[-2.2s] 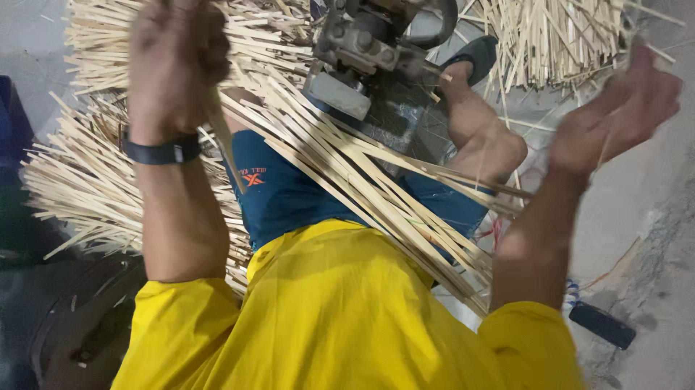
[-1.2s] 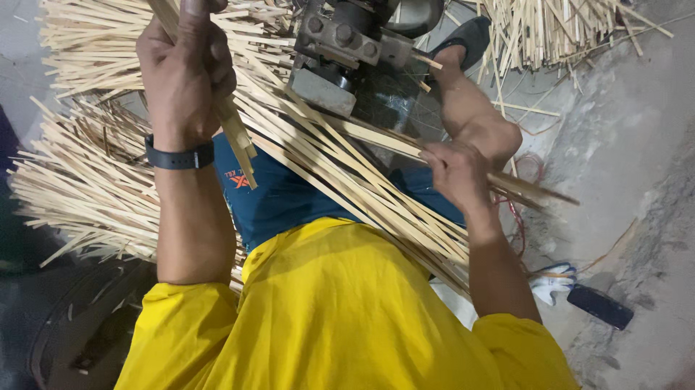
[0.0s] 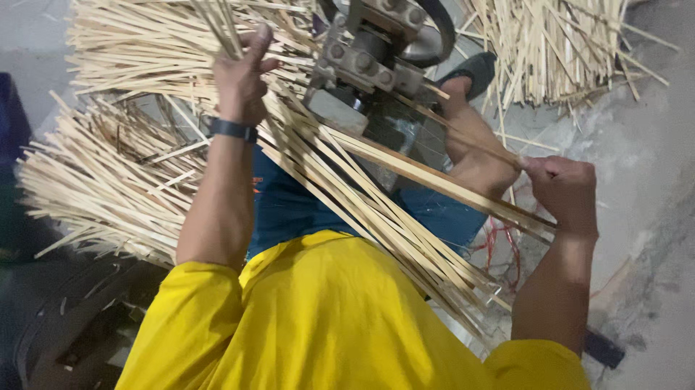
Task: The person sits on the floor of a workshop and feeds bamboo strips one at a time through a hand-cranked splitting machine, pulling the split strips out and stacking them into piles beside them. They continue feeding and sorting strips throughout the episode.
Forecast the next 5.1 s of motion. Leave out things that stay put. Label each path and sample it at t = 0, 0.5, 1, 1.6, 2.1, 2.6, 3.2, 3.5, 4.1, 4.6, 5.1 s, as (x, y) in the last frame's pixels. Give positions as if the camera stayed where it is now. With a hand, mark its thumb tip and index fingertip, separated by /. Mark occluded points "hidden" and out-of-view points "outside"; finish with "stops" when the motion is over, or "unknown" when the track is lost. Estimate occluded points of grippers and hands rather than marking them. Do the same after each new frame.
bundle of split bamboo strips: (241, 60) (246, 48) (222, 48) (231, 62) (230, 63) (249, 70) stops
brownish bamboo strip: (519, 163) (279, 26) (241, 62) hidden hidden hidden hidden hidden hidden hidden hidden
brownish bamboo strip: hidden (443, 178) (465, 186) (555, 177) (563, 175) (470, 135) hidden hidden hidden hidden hidden
pale bamboo strip: hidden hidden hidden (439, 183) (439, 183) (439, 183) (496, 176) (543, 172) (418, 99) hidden hidden
pale bamboo strip: hidden hidden hidden hidden hidden hidden (440, 189) (440, 189) (434, 184) (546, 175) (549, 167)
left hand: (264, 33)/(258, 37) (254, 2)/(252, 19) outside (219, 12)/(235, 22) (234, 19)/(237, 32) (257, 29)/(257, 36) (255, 26)/(254, 30) (258, 29)/(258, 34) (261, 30)/(259, 31) stops
right hand: (526, 157)/(531, 167) (437, 175)/(441, 169) (445, 179)/(449, 177) (569, 182)/(569, 184) (579, 183)/(577, 180) (471, 155)/(483, 135) (509, 176)/(521, 182) (539, 162)/(541, 165) (420, 176)/(419, 172) (587, 189)/(589, 194) (574, 173)/(584, 181)

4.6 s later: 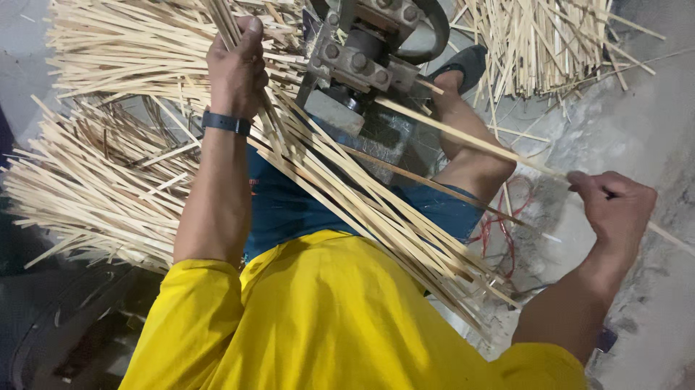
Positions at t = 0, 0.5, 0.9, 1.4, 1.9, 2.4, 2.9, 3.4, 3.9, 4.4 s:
bundle of split bamboo strips: (244, 67) (242, 66) (256, 68) (254, 61) (256, 60) (252, 49) (196, 48) (230, 56) (243, 67) (241, 77)
pale bamboo strip: (538, 166) (540, 158) (463, 114) hidden hidden hidden hidden hidden hidden hidden
brownish bamboo strip: (445, 191) (445, 191) (444, 188) (525, 170) (468, 127) (280, 24) hidden hidden hidden hidden
pale bamboo strip: hidden hidden hidden hidden hidden (416, 199) (485, 161) (545, 172) (541, 159) (432, 115)
left hand: (255, 24)/(255, 28) (255, 25)/(252, 28) (257, 16)/(266, 30) (250, 20)/(264, 16) (271, 17)/(279, 34) outside/(261, 4) outside/(191, 2) (216, 4)/(239, 17) (245, 20)/(256, 32) (250, 32)/(248, 39)
right hand: (577, 179)/(579, 183) (564, 163)/(575, 170) (402, 164)/(408, 153) (528, 167)/(529, 167) (456, 123)/(458, 117) (402, 178)/(407, 169) (516, 169)/(519, 164) (571, 189)/(579, 185) (568, 180)/(574, 175) (464, 141)/(481, 133)

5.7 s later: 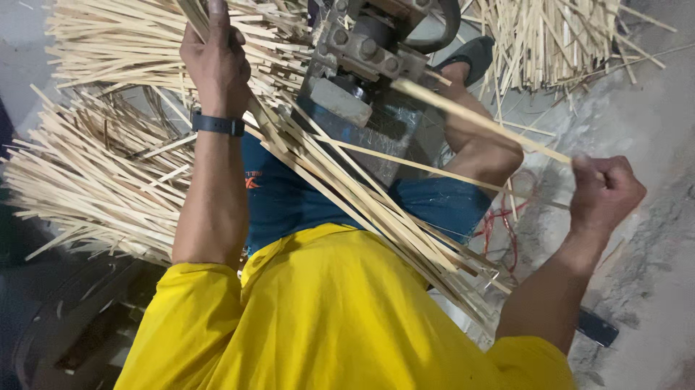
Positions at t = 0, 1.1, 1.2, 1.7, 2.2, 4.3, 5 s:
bundle of split bamboo strips: (223, 60) (241, 62) (242, 61) (239, 62) (291, 98) hidden (196, 38)
bunch of long unsplit bamboo strips: (369, 206) (369, 206) (369, 206) (369, 206) (369, 206) (433, 185) (420, 174)
pale bamboo strip: (440, 172) (537, 162) (537, 160) (556, 129) hidden hidden hidden
left hand: (215, 5)/(222, 24) (238, 13)/(244, 29) (240, 14)/(245, 28) (239, 10)/(249, 21) (303, 62)/(306, 87) unknown
right hand: (575, 163)/(579, 171) (523, 151)/(525, 155) (523, 150)/(526, 154) (563, 130)/(548, 135) (407, 99)/(442, 55) (401, 167)/(403, 164) (520, 153)/(527, 154)

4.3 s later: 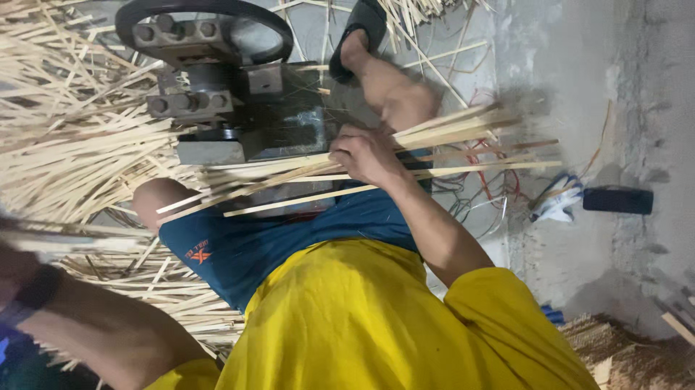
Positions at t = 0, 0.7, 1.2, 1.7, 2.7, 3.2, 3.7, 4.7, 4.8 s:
bundle of split bamboo strips: hidden (63, 154) (101, 155) (109, 158) (26, 216) (49, 222) (70, 183) (132, 152) (129, 153)
bunch of long unsplit bamboo strips: (364, 157) (337, 154) stops
pale bamboo strip: hidden (460, 77) (395, 82) (273, 81) (196, 56) hidden hidden hidden hidden
brownish bamboo strip: hidden hidden hidden hidden (358, 141) (367, 141) (447, 76) hidden hidden
right hand: (333, 155)/(334, 152) (429, 81)/(435, 77) (323, 95)/(317, 82) (357, 127)/(355, 130) (373, 27)/(371, 29) (332, 140)/(331, 135) (424, 76)/(425, 72) (344, 146)/(346, 139) (351, 139)/(353, 131)

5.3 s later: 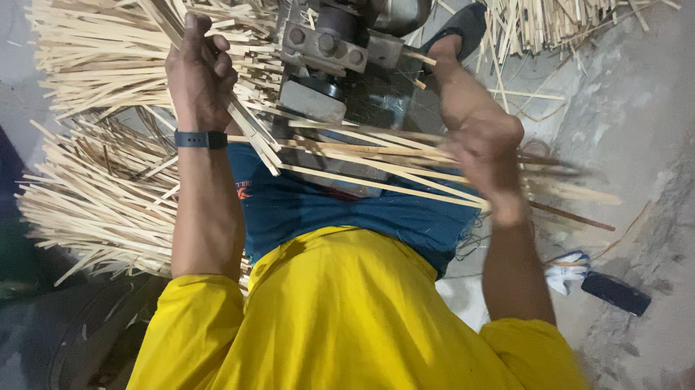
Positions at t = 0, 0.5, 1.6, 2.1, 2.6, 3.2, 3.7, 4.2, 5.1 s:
bundle of split bamboo strips: (212, 74) (224, 66) (201, 48) (213, 55) (233, 51) (216, 55) (212, 57) (225, 57) (231, 51)
brownish bamboo strip: (467, 152) (542, 134) hidden hidden hidden hidden hidden hidden hidden
pale bamboo strip: hidden (428, 150) (441, 144) (542, 126) (426, 85) hidden hidden hidden hidden
pale bamboo strip: hidden hidden hidden hidden hidden (449, 145) (556, 126) (453, 82) hidden
brownish bamboo strip: hidden hidden hidden hidden hidden hidden (447, 171) (437, 164) (502, 113)
left hand: (188, 18)/(208, 24) (225, 15)/(227, 23) outside outside/(214, 14) outside/(244, 2) outside/(200, 1) outside/(213, 18) outside/(233, 24) outside
right hand: (451, 144)/(452, 139) (479, 107)/(485, 107) (424, 139)/(426, 136) (510, 109)/(514, 118) (442, 105)/(451, 99) (430, 143)/(440, 138) (576, 132)/(576, 130) (400, 134)/(402, 127) (473, 99)/(477, 105)

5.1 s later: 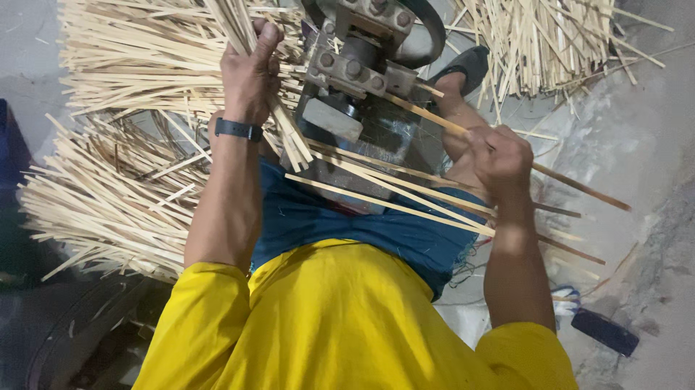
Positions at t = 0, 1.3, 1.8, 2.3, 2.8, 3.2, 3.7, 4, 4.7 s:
bundle of split bamboo strips: (258, 74) (258, 73) (259, 71) (223, 62) (231, 77) (238, 82) (245, 81) (246, 79) (256, 75)
brownish bamboo strip: (451, 182) (492, 147) (290, 48) (234, 46) hidden hidden hidden hidden hidden
pale bamboo strip: hidden (444, 197) (444, 198) (444, 202) (456, 190) (456, 190) (487, 172) (538, 161) (286, 53)
brownish bamboo strip: (467, 210) (467, 210) (467, 210) (467, 210) (467, 210) (467, 210) (467, 210) (467, 210) (478, 186)
left hand: (269, 28)/(265, 24) (272, 27)/(267, 20) (262, 15)/(271, 29) (201, 6)/(210, 14) (217, 23)/(225, 36) (230, 34)/(238, 40) (238, 31)/(254, 37) (254, 33)/(254, 47) (250, 20)/(267, 23)
right hand: (475, 134)/(478, 139) (454, 144)/(463, 126) (417, 182)/(419, 176) (418, 194)/(422, 186) (428, 181)/(429, 177) (423, 179)/(424, 177) (448, 169)/(460, 163) (473, 136)/(480, 128) (444, 172)/(442, 169)

